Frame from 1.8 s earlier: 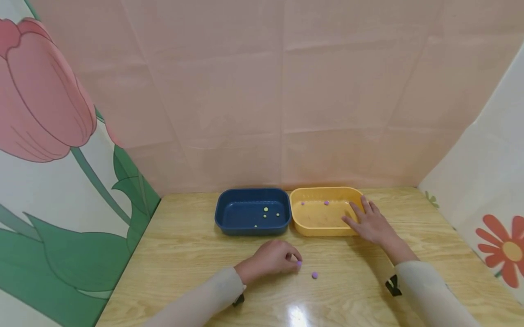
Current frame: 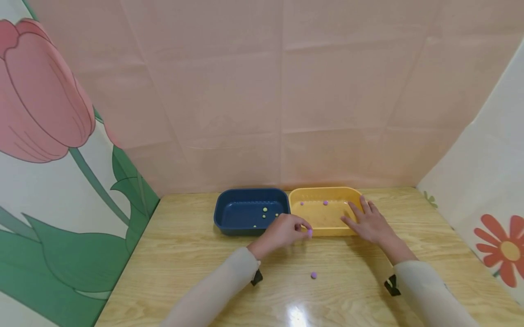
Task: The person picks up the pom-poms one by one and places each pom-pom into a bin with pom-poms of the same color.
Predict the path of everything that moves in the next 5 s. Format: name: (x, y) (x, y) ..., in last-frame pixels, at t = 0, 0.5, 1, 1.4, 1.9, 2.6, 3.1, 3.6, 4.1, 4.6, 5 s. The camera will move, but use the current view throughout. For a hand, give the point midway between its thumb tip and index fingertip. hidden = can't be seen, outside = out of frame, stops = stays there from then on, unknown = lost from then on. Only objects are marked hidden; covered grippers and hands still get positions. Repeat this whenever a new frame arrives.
purple pom-pom: (309, 233) (312, 221) (312, 214) (312, 211) (312, 206) (302, 205) stops
left hand: (323, 234) (325, 223) (324, 215) (324, 212) (324, 208) (324, 199) (321, 196) (323, 211) (328, 238) (330, 250) (329, 262)

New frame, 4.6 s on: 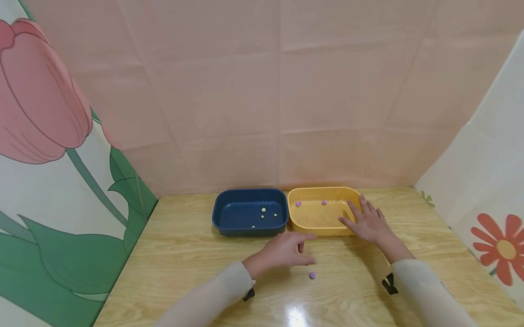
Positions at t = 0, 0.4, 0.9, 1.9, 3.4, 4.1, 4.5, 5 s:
purple pom-pom: (312, 275) (312, 275) (312, 275) (312, 275) (317, 252) (318, 234) (318, 227) (319, 219)
left hand: (327, 250) (327, 262) (326, 271) (326, 279) (330, 254) (331, 236) (331, 227) (331, 220)

